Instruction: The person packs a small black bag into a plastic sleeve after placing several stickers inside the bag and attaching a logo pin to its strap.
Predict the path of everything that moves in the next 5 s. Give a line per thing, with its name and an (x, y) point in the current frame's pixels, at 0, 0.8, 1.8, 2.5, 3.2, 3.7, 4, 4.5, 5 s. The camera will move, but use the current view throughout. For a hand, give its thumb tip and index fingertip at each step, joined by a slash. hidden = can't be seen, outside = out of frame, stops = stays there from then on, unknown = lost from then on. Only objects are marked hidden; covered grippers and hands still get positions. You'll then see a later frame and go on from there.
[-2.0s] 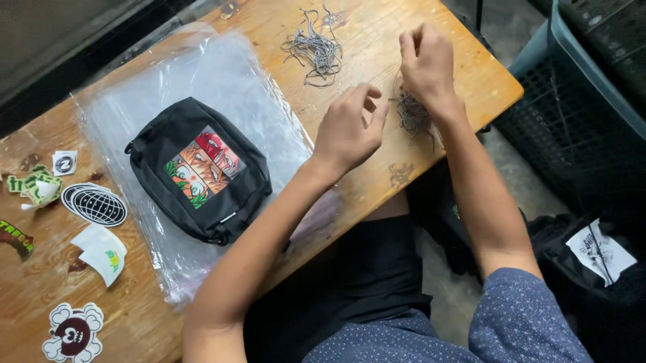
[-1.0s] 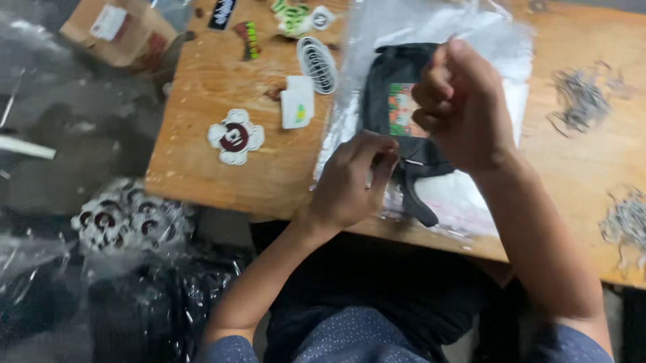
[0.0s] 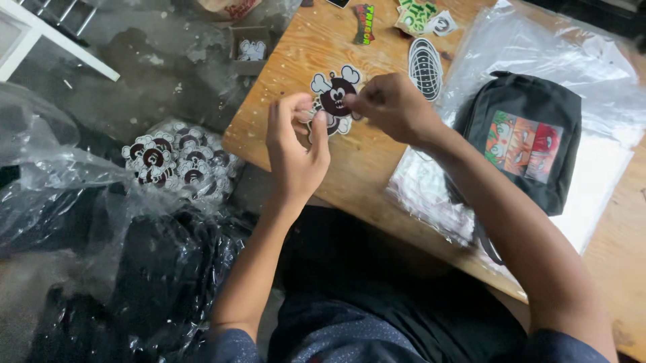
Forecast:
skull and crossbones tag: (336, 96) (578, 133) (571, 148) (573, 147) (570, 150) (566, 154) (563, 156) (555, 165) (559, 162)
black-and-white string: hidden (581, 179) (578, 143) (571, 149) (570, 152) (571, 155) (597, 156) (577, 164) (569, 164)
left hand: (318, 113)/(307, 100) (570, 132)/(563, 135) (561, 157)/(575, 146) (557, 155)/(576, 146) (559, 157)/(571, 149) (546, 152)/(575, 144) (539, 159)/(575, 150) (496, 197)/(552, 168) (520, 182)/(509, 181)
right hand: (351, 102)/(360, 108) (623, 140)/(617, 123) (572, 155)/(575, 158) (572, 154)/(577, 153) (569, 158)/(572, 159) (573, 161)/(563, 152) (630, 153)/(620, 148) (578, 171)/(585, 172) (542, 208)/(543, 206)

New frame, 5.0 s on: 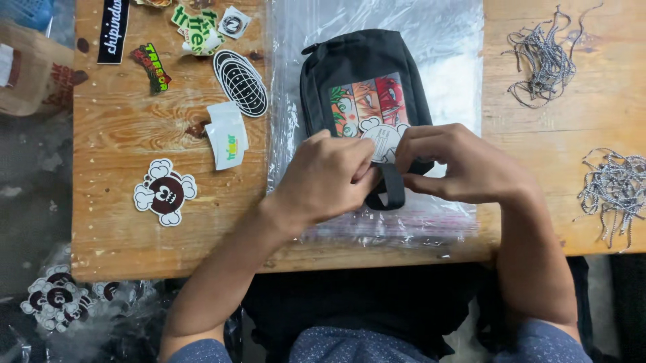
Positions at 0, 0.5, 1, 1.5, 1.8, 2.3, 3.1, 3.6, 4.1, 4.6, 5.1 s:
skull and crossbones tag: (384, 140) (384, 140) (391, 150) (396, 147) (398, 159) (394, 166) (399, 174) (398, 176) (400, 182) stops
black-and-white string: (397, 132) (388, 138) (379, 145) (413, 122) (394, 138) (386, 135) (385, 147) (382, 157) (389, 163) (390, 161) (383, 165)
left hand: (369, 167)/(354, 175) (373, 180)/(376, 191) (374, 126)/(367, 140) (385, 140)/(384, 131) (384, 137)/(389, 128) (384, 134)/(386, 131) (380, 139)/(390, 131) (378, 147)/(384, 148) (380, 151)/(389, 151) (383, 150)/(392, 154) (381, 150)/(384, 152)
right hand: (403, 180)/(403, 179) (390, 171)/(411, 178) (438, 156)/(425, 153) (434, 129)/(424, 116) (409, 131)/(408, 125) (388, 135)/(387, 125) (387, 153)/(392, 148) (384, 150)/(389, 150) (392, 157)/(389, 162) (401, 143)/(392, 145) (387, 148)/(386, 145)

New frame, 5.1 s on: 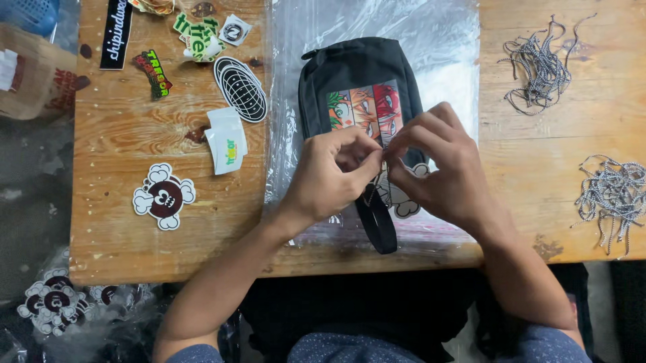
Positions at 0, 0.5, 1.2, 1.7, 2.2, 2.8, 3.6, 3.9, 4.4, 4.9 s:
skull and crossbones tag: (400, 191) (400, 187) (395, 178) (392, 185) (387, 187) (387, 178) (390, 176) (386, 180) (386, 170) (384, 186)
black-and-white string: (382, 169) (387, 171) (385, 163) (391, 168) (384, 148) (386, 149) (388, 147) (386, 148) (388, 147) (390, 160)
left hand: (379, 155)/(383, 157) (382, 153)/(384, 160) (380, 148)/(384, 147) (388, 151)/(392, 150) (379, 147)/(382, 148) (379, 143)/(385, 143) (383, 146)/(385, 146) (383, 148)/(381, 150) (378, 148)/(379, 149) (382, 155)/(384, 156)
right hand: (385, 153)/(385, 150) (393, 152)/(388, 155) (388, 146)/(386, 145) (400, 151)/(396, 145) (392, 146)/(392, 140) (395, 150)/(395, 138) (403, 141)/(401, 136) (396, 140)/(395, 135) (413, 136)/(404, 134) (399, 157)/(388, 138)

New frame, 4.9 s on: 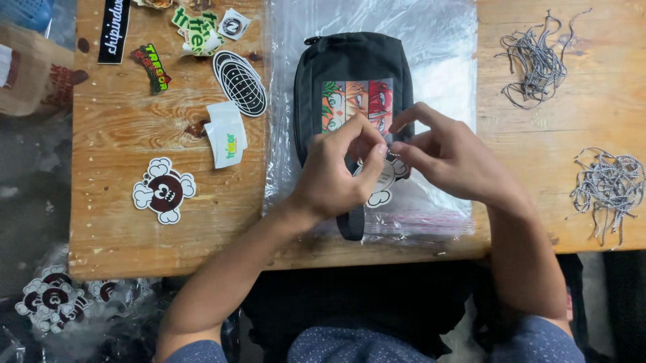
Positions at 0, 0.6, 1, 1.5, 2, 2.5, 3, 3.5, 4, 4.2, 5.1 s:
black pouch with anime print: (354, 108) (354, 108) (354, 108) (365, 106) (414, 165) (446, 212) (451, 222) (448, 286) (451, 218) (435, 187) (397, 132)
skull and crossbones tag: (384, 178) (385, 178) (359, 130) (365, 138) (428, 219) (467, 305) (469, 262) (489, 330) (467, 251) (448, 218) (397, 161)
black-and-white string: (390, 153) (361, 159) (346, 162) (360, 170) (431, 262) (457, 311) (488, 300) outside (478, 289) (453, 254) (407, 200)
clear plastic sleeve: (370, 118) (370, 118) (370, 118) (370, 118) (370, 118) (370, 118) (370, 118) (376, 121) (375, 126) (384, 129) (380, 134)
left hand: (382, 147)/(384, 149) (359, 142)/(367, 143) (336, 191)/(316, 164) (337, 146)/(297, 122) (432, 211)/(382, 197) (459, 276)/(431, 272) (344, 211)/(343, 191) (383, 172)/(373, 173) (393, 185)/(388, 191) (397, 190)/(411, 196) (376, 170)/(417, 165)
right hand: (398, 150)/(388, 132) (395, 162)/(384, 151) (363, 107)/(350, 88) (397, 126)/(421, 111) (511, 261)/(480, 205) (472, 268)/(482, 247) (486, 263)/(505, 236) (506, 316)/(501, 295) (476, 252)/(491, 239) (459, 220)/(480, 206) (428, 198)/(443, 169)

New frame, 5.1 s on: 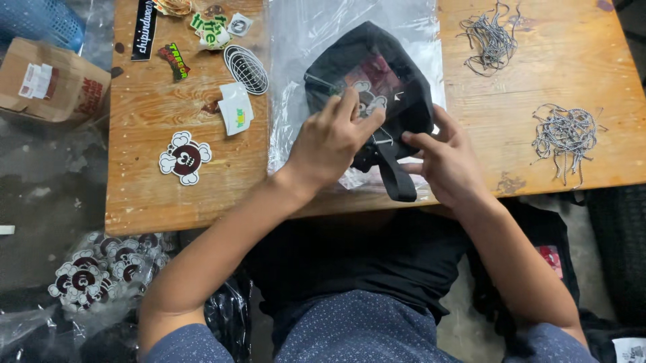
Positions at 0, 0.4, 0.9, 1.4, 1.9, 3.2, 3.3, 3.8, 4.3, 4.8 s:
black pouch with anime print: (371, 91) (376, 66) (371, 66) (381, 61) (366, 54) stops
skull and crossbones tag: (367, 101) (366, 70) (363, 69) (371, 62) (356, 62) stops
black-and-white string: (382, 140) hidden hidden hidden (372, 90) hidden hidden hidden hidden hidden
left hand: (353, 113)/(384, 104) (374, 120)/(397, 119) (308, 176)/(325, 137) (309, 156)/(314, 138) (300, 163)/(301, 148) (354, 92)/(338, 51) (353, 91)/(338, 52) (356, 97)/(339, 57) (282, 74)/(280, 60) (186, 121)/(194, 106)
right hand: (397, 134)/(407, 110) (413, 92)/(412, 93) (399, 96)/(403, 100) (408, 91)/(408, 107) (403, 114)/(402, 107) (371, 84)/(372, 47) (371, 83)/(372, 47) (367, 84)/(372, 49) (320, 58)/(320, 33) (240, 135)/(233, 121)

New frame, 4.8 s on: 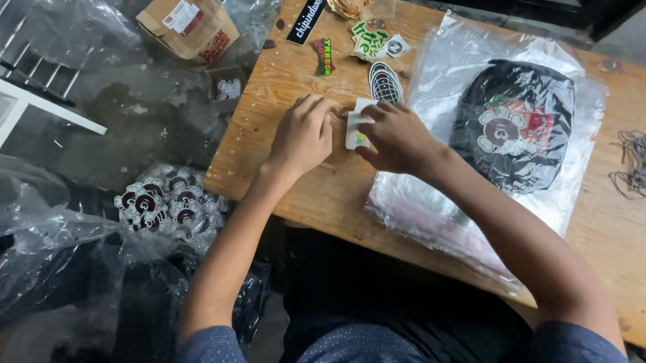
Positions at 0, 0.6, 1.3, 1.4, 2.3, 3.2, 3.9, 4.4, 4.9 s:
black pouch with anime print: (513, 126) (513, 126) (513, 126) (513, 126) (513, 126) (514, 163) (514, 174) (514, 180) (514, 180)
skull and crossbones tag: (502, 131) (502, 131) (502, 131) (502, 131) (502, 131) (504, 162) (503, 181) stops
clear plastic sleeve: (490, 146) (490, 146) (496, 153) (500, 154) (496, 148) (480, 172) (474, 187) (484, 164) (476, 160)
white sticker with green logo: (358, 131) (417, 120) (506, 250) (524, 224) (540, 147) (527, 194) (519, 212) stops
left hand: (324, 119)/(337, 108) (399, 132)/(410, 124) (510, 201)/(523, 202) (531, 198)/(539, 199) (509, 213)/(513, 197) (394, 238)/(424, 214) (402, 254)/(427, 242) (422, 196)/(432, 205) (407, 168)/(400, 179)
right hand: (361, 150)/(359, 133) (429, 124)/(433, 120) (518, 277)/(521, 249) (516, 260)/(536, 226) (473, 190)/(528, 157) (553, 301)/(547, 285) (529, 305)/(516, 282) (575, 248)/(552, 254) (556, 220)/(552, 235)

